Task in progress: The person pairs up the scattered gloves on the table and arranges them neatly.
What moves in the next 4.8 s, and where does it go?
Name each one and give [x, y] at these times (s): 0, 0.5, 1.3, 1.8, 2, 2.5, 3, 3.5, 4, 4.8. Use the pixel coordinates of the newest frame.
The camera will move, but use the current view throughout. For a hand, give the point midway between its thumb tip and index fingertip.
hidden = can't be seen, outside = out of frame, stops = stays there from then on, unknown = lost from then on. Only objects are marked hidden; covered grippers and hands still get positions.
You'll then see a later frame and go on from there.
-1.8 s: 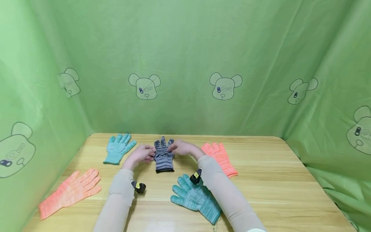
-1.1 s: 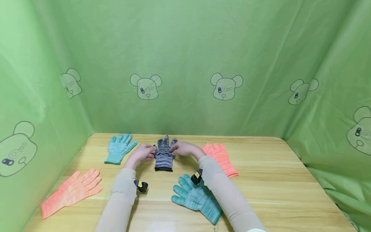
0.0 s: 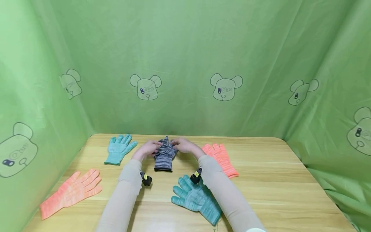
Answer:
left hand: [170, 144] [169, 145] [166, 146] [165, 150] [164, 149] [164, 149] [162, 148] [161, 149] [157, 151] [146, 155]
right hand: [181, 144] [180, 148] [183, 145] [183, 147] [183, 147] [184, 147] [188, 147] [192, 148] [201, 149] [216, 149]

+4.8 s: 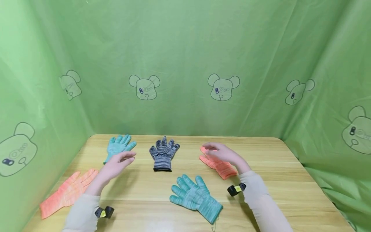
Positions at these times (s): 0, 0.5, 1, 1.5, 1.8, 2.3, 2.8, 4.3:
left hand: [145, 154] [135, 157] [119, 158] [106, 164] [100, 170] [98, 173] unknown
right hand: [213, 148] [221, 149] [225, 152] [229, 155] [229, 158] stops

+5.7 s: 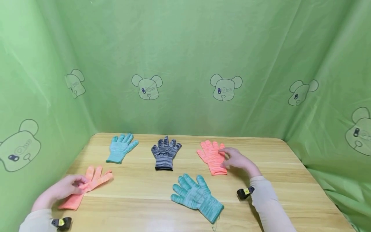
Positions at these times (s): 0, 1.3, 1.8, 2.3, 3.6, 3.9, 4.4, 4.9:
orange knit glove: [86, 186] [87, 177] [90, 173] hidden [106, 152] [109, 149] [120, 143] [130, 140]
orange knit glove: [213, 158] [210, 157] [209, 156] [208, 155] [203, 154] stops
left hand: [98, 186] [100, 176] [101, 171] unknown
right hand: [228, 157] [227, 158] [225, 158] [224, 157] [219, 156] stops

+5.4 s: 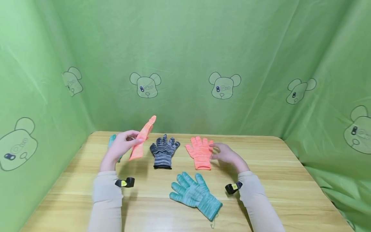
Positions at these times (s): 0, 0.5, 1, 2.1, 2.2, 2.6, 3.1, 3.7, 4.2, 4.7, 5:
orange knit glove: [142, 137] [153, 137] [161, 137] [178, 139] [178, 139] [182, 138] [184, 137] [187, 137] [188, 138] [191, 140] [193, 141]
left hand: [153, 138] [163, 137] [171, 137] [188, 138] [188, 138] [191, 137] [193, 136] [196, 136] [198, 137] [200, 139] [202, 140]
right hand: [218, 150] [219, 145] [220, 141] [218, 137] [218, 137] [217, 137] [215, 137] [212, 138] [211, 138] [209, 138] [207, 139]

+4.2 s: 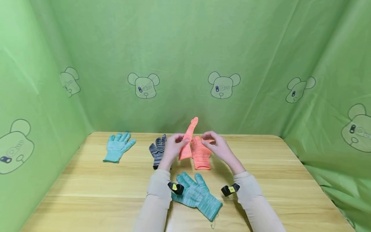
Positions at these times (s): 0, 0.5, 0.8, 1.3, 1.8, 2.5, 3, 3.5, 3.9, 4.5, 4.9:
orange knit glove: [188, 139] [191, 140] [192, 141] [193, 144] [195, 145] [198, 145] [199, 147] [201, 149] [201, 150] stops
left hand: [198, 137] [200, 139] [201, 140] [202, 142] [203, 142] [202, 141] [202, 141] [202, 142] [202, 142] [202, 145] [201, 147]
right hand: [210, 138] [208, 138] [207, 139] [206, 140] [208, 140] [211, 138] [213, 139] [215, 140] [215, 141] [216, 143] [216, 144]

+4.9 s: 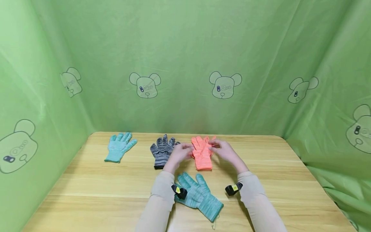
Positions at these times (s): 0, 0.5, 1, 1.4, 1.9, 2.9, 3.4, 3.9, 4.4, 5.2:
right hand: [218, 144] [219, 145] [219, 145] [219, 147] [219, 149] [219, 149] [220, 149] [221, 150] stops

